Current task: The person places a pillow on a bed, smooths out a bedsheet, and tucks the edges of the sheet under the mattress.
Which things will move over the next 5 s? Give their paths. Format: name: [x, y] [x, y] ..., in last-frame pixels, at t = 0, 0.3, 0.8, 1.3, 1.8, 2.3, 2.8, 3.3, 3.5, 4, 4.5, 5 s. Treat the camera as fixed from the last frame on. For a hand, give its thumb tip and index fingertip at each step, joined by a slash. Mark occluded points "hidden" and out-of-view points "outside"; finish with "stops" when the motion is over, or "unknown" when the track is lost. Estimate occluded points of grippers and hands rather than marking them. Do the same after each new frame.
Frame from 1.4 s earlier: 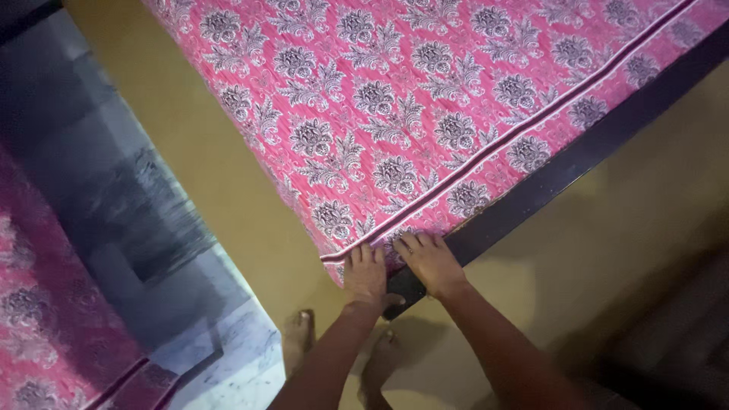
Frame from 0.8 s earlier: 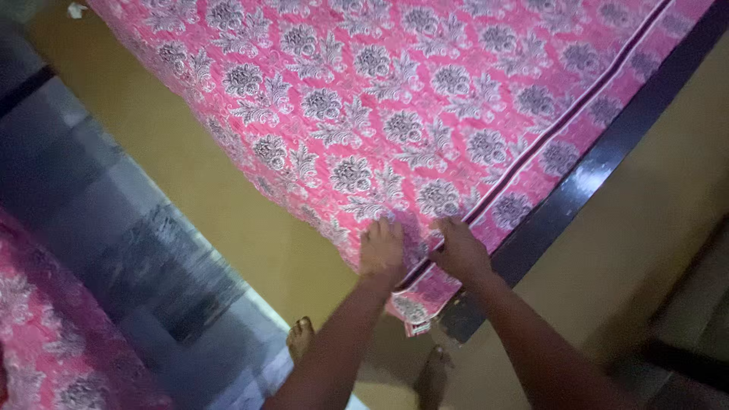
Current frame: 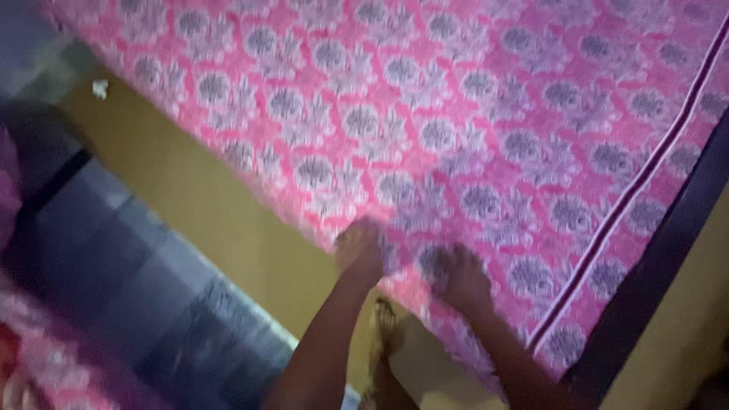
pink floral bedsheet: [433, 125] [433, 85] [397, 68] [367, 63] [370, 7] outside [350, 42] [304, 17] outside outside stops
left hand: [388, 254]/[375, 233] [365, 249]/[357, 236] [303, 188]/[294, 173] [248, 162]/[257, 142] [212, 109]/[224, 83] [226, 84]/[233, 81] [213, 68]/[221, 42] [161, 56]/[175, 38] [141, 42]/[142, 17] [141, 61]/[144, 26] [182, 31]/outside [148, 17]/outside
right hand: [435, 285]/[439, 254] [416, 279]/[422, 257] [340, 242]/[349, 205] [290, 202]/[309, 182] [267, 138]/[286, 108] [256, 115]/[261, 98] [223, 89]/[248, 60] [166, 67]/[191, 48] [135, 75]/[164, 47] [163, 123]/[187, 94] [200, 63]/[221, 17] [174, 79]/[203, 26]

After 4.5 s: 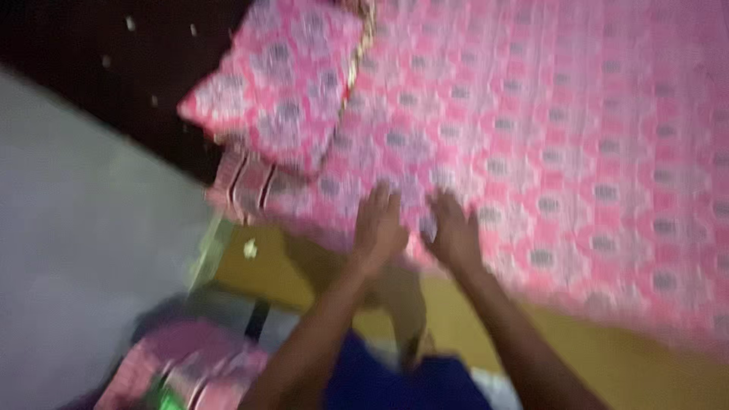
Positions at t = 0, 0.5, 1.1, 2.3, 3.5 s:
left hand: [403, 225]/[395, 186] [424, 239]/[423, 190] [428, 216]/[444, 162] [584, 301]/[632, 251] outside
right hand: [424, 241]/[429, 200] [469, 278]/[488, 232] [471, 250]/[515, 208] [614, 349]/[692, 323] outside

